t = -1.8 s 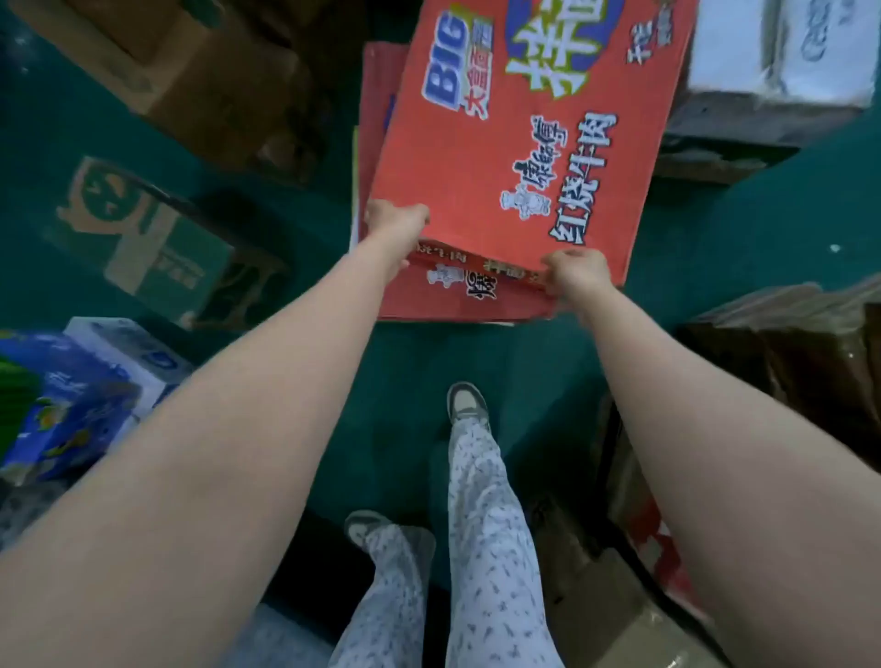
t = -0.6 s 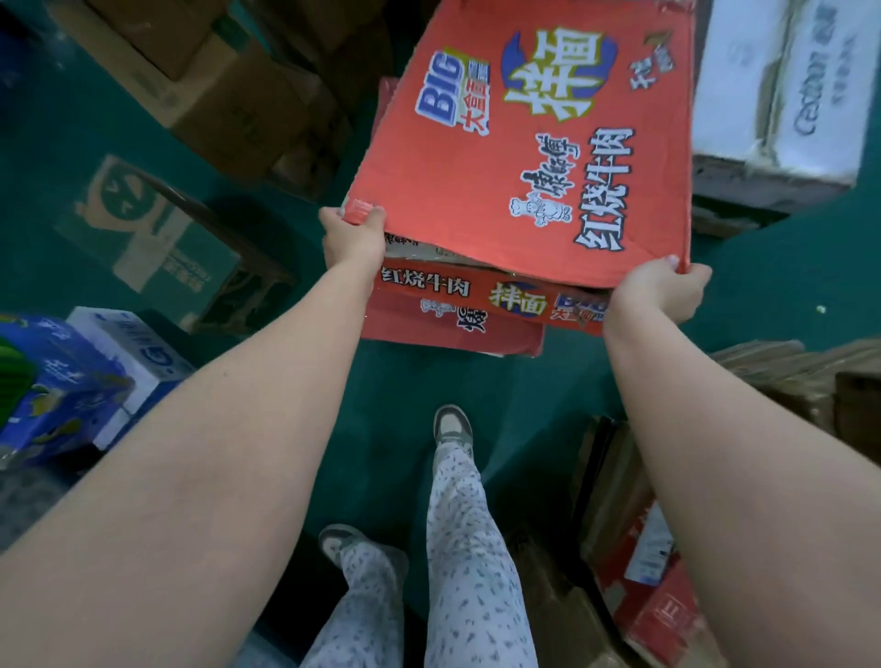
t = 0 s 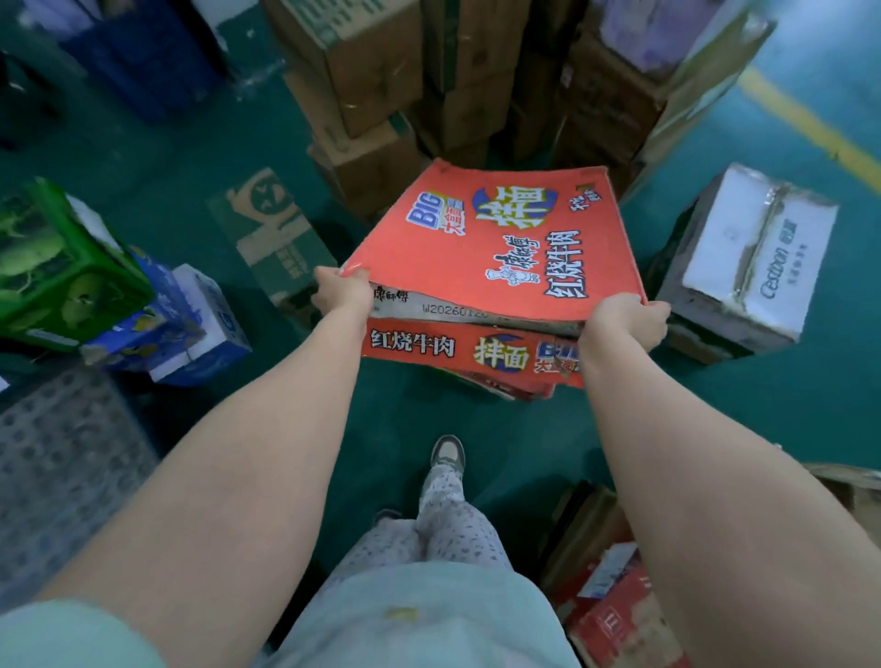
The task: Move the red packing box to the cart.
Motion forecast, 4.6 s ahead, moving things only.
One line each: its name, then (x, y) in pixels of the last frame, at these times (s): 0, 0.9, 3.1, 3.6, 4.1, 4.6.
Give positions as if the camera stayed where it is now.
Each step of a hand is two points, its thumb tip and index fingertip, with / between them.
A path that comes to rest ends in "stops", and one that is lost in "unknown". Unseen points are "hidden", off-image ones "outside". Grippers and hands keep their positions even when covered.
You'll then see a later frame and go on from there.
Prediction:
orange-red BIG noodle box: (496, 259) (116, 423) outside outside outside outside
left hand: (356, 267)/(344, 273) outside outside outside outside outside
right hand: (641, 303)/(641, 308) (257, 275)/(275, 265) outside outside outside outside

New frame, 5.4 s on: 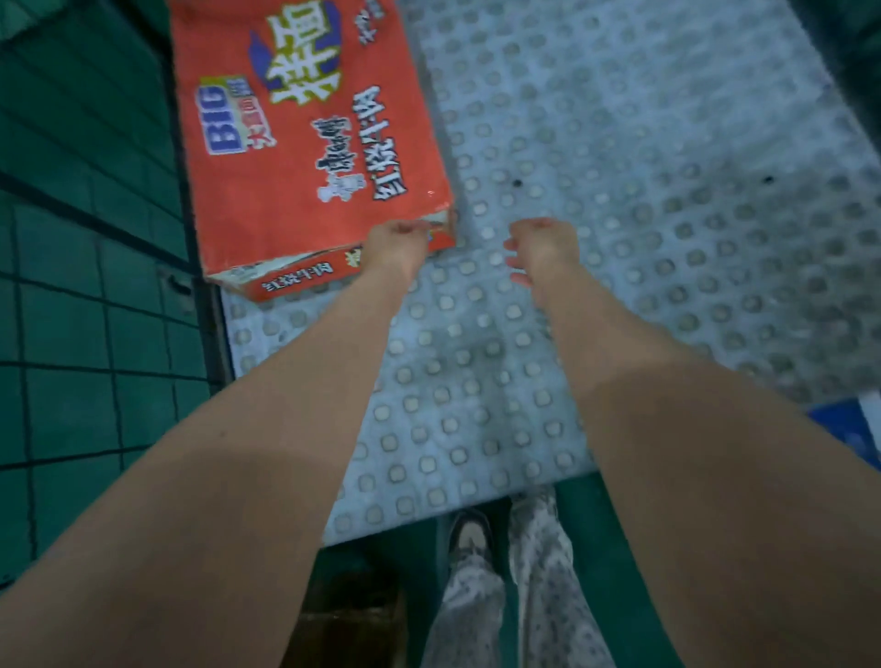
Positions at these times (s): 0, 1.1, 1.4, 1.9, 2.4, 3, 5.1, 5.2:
pinkish-red noodle box: hidden outside outside outside outside outside (692, 161) (668, 122)
left hand: (421, 231)/(428, 229) outside outside outside outside outside (576, 221)/(530, 215) (562, 183)/(527, 176)
right hand: (515, 230)/(512, 231) outside outside outside outside outside outside outside

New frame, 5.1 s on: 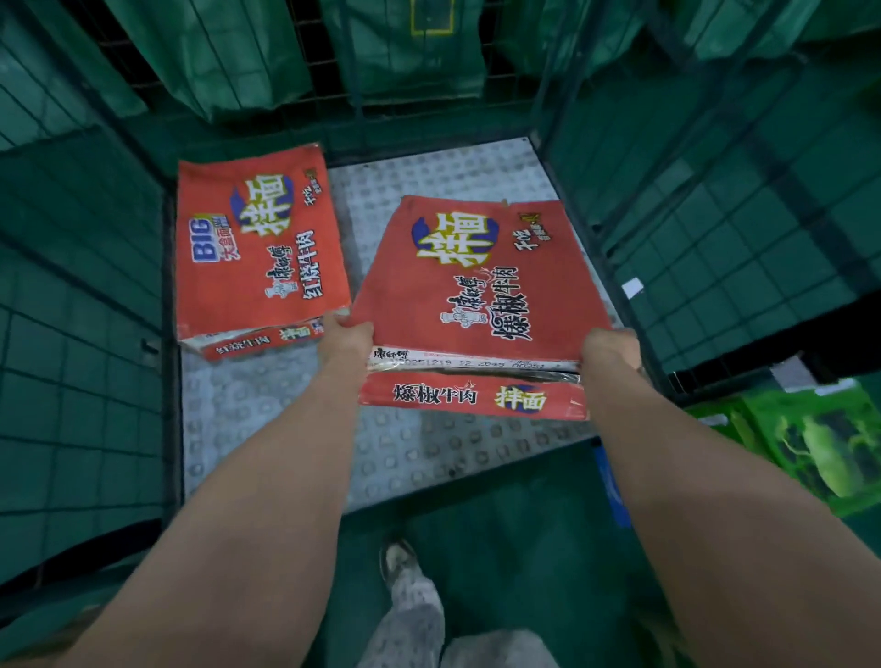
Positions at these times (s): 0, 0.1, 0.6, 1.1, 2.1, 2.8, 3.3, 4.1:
pinkish-red noodle box: (479, 292) (469, 266) (442, 211) (420, 209) (416, 205) (419, 204) (427, 202) (446, 244)
left hand: (365, 324)/(348, 320) (364, 308)/(349, 305) (374, 274)/(365, 265) (367, 278)/(357, 274) (370, 291)/(352, 285) (366, 288)/(348, 284) (392, 268)/(378, 258) (497, 334)/(501, 328)
right hand: (600, 335)/(604, 335) (583, 308)/(591, 303) (533, 229)/(534, 225) (500, 243)/(498, 239) (492, 254)/(494, 253) (493, 256)/(495, 252) (484, 254)/(494, 243) (574, 360)/(565, 360)

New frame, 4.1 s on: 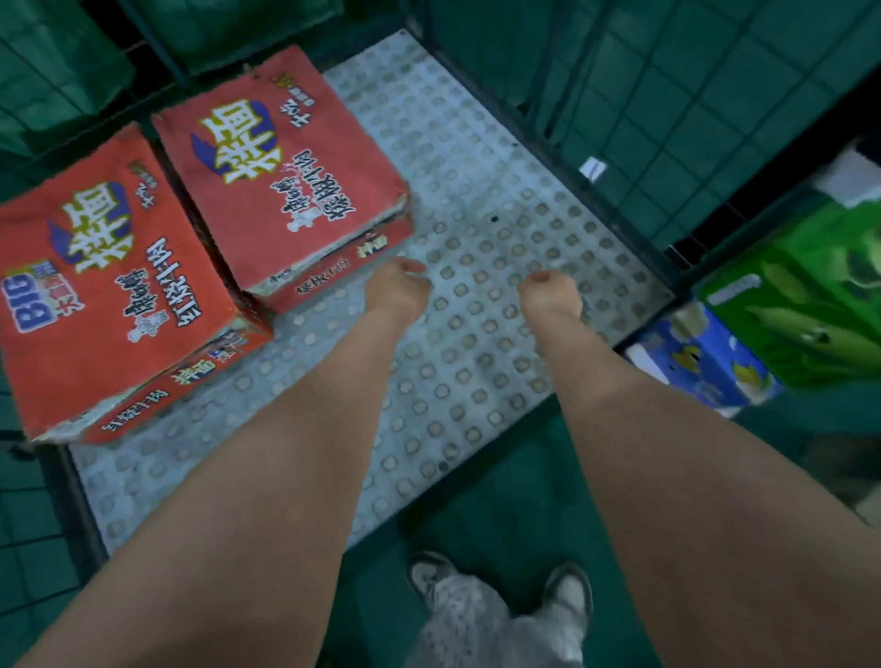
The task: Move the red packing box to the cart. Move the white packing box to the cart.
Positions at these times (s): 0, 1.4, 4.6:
white ART ME box: hidden outside (550, 381)
left hand: (418, 282)/(425, 272) outside (254, 383)/(199, 386)
right hand: (538, 280)/(527, 284) outside outside

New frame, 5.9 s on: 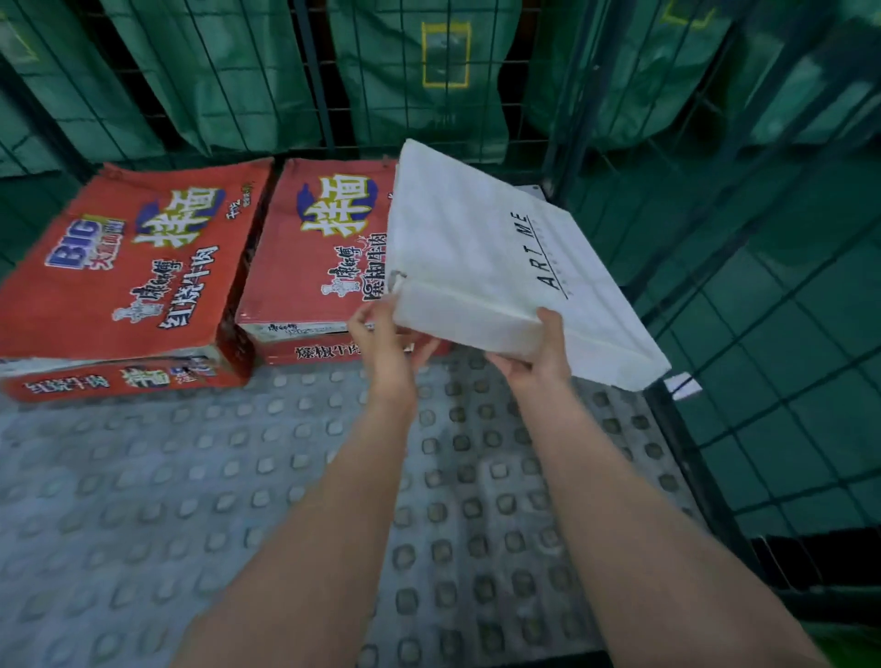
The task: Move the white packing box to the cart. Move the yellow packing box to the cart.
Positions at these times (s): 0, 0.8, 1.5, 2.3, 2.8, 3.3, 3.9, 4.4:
white ART ME box: (507, 269) (532, 278) (530, 283) (506, 262) (497, 252) stops
left hand: (395, 302)/(387, 306) (432, 318)/(442, 289) (387, 316)/(406, 293) unknown
right hand: (523, 303)/(524, 327) (559, 330)/(554, 346) (527, 326)/(545, 345) (497, 326)/(500, 321) (505, 337)/(501, 329) (527, 338)/(519, 338) (607, 605)/(581, 613) unknown

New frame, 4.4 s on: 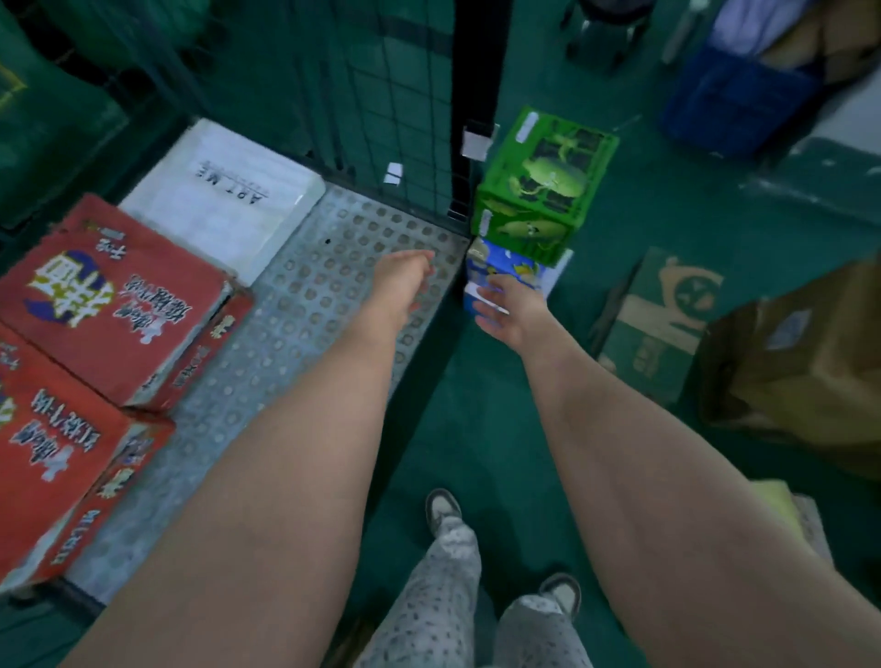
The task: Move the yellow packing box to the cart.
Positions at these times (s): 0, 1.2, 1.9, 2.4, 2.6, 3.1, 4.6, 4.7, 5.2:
yellow Copier paper box: (778, 505) (778, 505) (778, 505) (727, 591) (733, 591) (705, 569) (589, 521) (557, 514) (342, 469)
left hand: (425, 271)/(439, 252) (790, 561)/(806, 566) (649, 561)/(653, 564) (617, 579)/(626, 586) (622, 578)/(628, 585) (628, 552)/(620, 555) (531, 522)/(519, 545) (505, 523)/(493, 544) (316, 539)/(322, 548)
right hand: (489, 283)/(479, 286) (817, 664)/(802, 651) (680, 650)/(673, 651) (643, 618)/(629, 622) (639, 627)/(627, 624) (640, 601)/(629, 601) (577, 539)/(582, 555) (551, 534)/(557, 546) (364, 518)/(386, 509)

